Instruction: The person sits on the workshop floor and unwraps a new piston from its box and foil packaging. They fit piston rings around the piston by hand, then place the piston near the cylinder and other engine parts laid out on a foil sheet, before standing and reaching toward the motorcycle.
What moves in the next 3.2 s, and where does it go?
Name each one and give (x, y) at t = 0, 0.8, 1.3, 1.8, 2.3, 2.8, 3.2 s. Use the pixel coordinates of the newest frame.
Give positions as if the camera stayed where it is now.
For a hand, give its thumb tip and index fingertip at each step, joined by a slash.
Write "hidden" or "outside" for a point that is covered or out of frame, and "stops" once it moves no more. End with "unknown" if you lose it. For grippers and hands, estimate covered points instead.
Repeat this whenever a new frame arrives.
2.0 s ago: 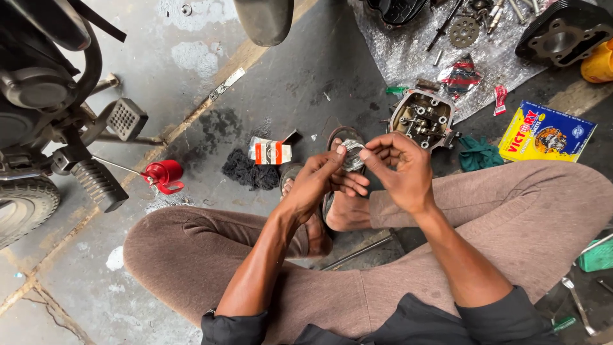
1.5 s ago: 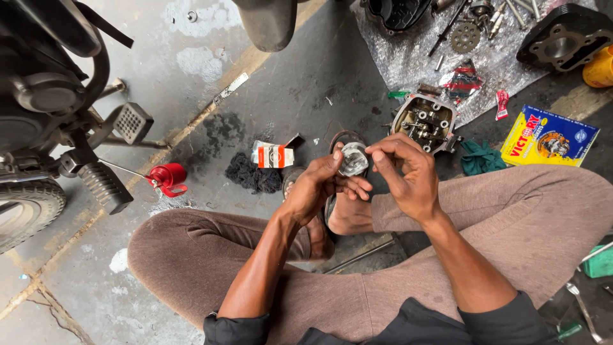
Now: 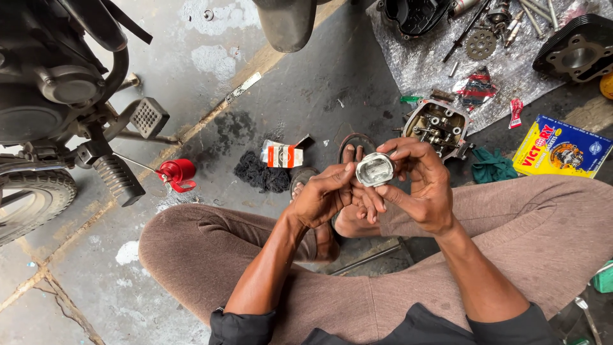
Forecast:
silver metal piston: (374, 170) (426, 98) (424, 74) stops
red and silver foil packet: (475, 88) (475, 88) (465, 99) (538, 45) (365, 180) stops
left hand: (346, 160)/(377, 189) (350, 157)/(348, 165) (348, 157)/(348, 157) (344, 157)/(344, 157) (359, 173)/(356, 168) (367, 170)/(367, 161) (366, 173)/(368, 163)
right hand: (380, 188)/(394, 159) (406, 107)/(423, 89) (471, 90)/(483, 70) (532, 47)/(537, 33) (374, 175)/(372, 155) (374, 177)/(370, 161) (374, 172)/(371, 162)

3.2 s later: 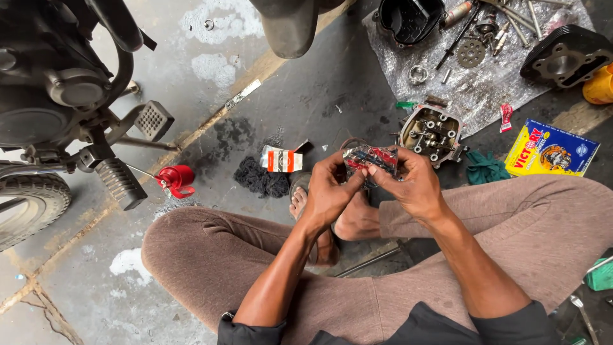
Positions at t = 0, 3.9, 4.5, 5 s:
red and silver foil packet: (371, 159) hidden hidden outside

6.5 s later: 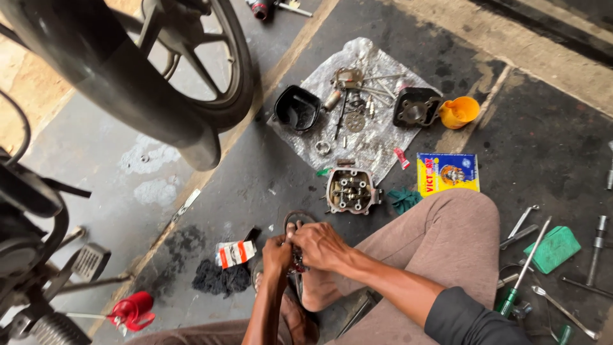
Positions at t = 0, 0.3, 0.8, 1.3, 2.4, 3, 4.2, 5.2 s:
red and silver foil packet: (296, 259) (294, 256) (298, 243) (300, 245) (296, 253) (289, 236) (266, 231) (292, 221)
left hand: (290, 231)/(294, 242) (287, 230)/(294, 242) (289, 228)/(297, 232) (294, 225)/(295, 237) (286, 224)/(295, 235) (290, 225)/(292, 231) (260, 217)/(269, 222) (280, 227)/(287, 222)
right hand: (305, 241)/(292, 235) (300, 240)/(298, 240) (298, 231)/(298, 225) (300, 236)/(301, 231) (291, 237)/(296, 234) (298, 229)/(297, 226) (298, 245)/(293, 237) (306, 227)/(306, 222)

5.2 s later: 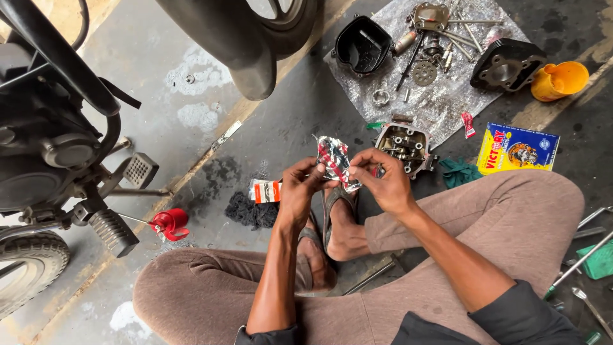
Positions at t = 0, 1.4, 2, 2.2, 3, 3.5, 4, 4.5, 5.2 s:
red and silver foil packet: (336, 162) (334, 174) (329, 174) (330, 174) (333, 171) (330, 175) (334, 173) (332, 164) (337, 160)
left hand: (323, 166)/(330, 162) (326, 172)/(333, 163) (319, 172)/(327, 161) (319, 171)/(326, 162) (343, 183)/(332, 148) (335, 175)/(323, 165) (337, 185)/(334, 157) (333, 178)/(336, 160) (351, 180)/(335, 166)
right hand: (351, 171)/(352, 166) (340, 185)/(343, 176) (354, 181)/(355, 177) (353, 182)/(353, 176) (347, 183)/(346, 176) (344, 185)/(344, 179) (352, 175)/(354, 168) (358, 167)/(359, 164) (352, 166)/(355, 162)

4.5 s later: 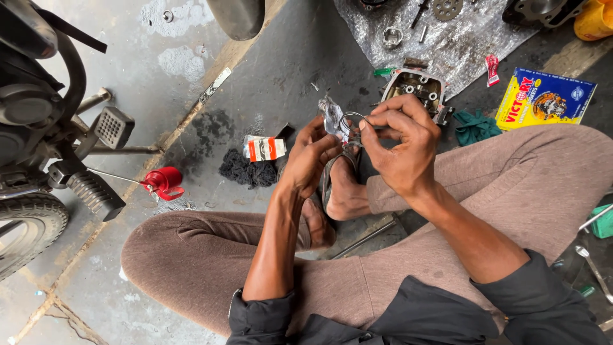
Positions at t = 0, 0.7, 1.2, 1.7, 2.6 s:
red and silver foil packet: (334, 120) (341, 115) (336, 121) (338, 131) (325, 132)
left hand: (336, 136)/(340, 114) (356, 137)/(339, 122) (342, 130)/(327, 118) (347, 138)/(349, 134) (325, 133)/(324, 129)
right hand: (365, 122)/(366, 119) (358, 121)/(362, 116) (349, 154)/(360, 99) (356, 139)/(356, 126) (359, 124)/(364, 111)

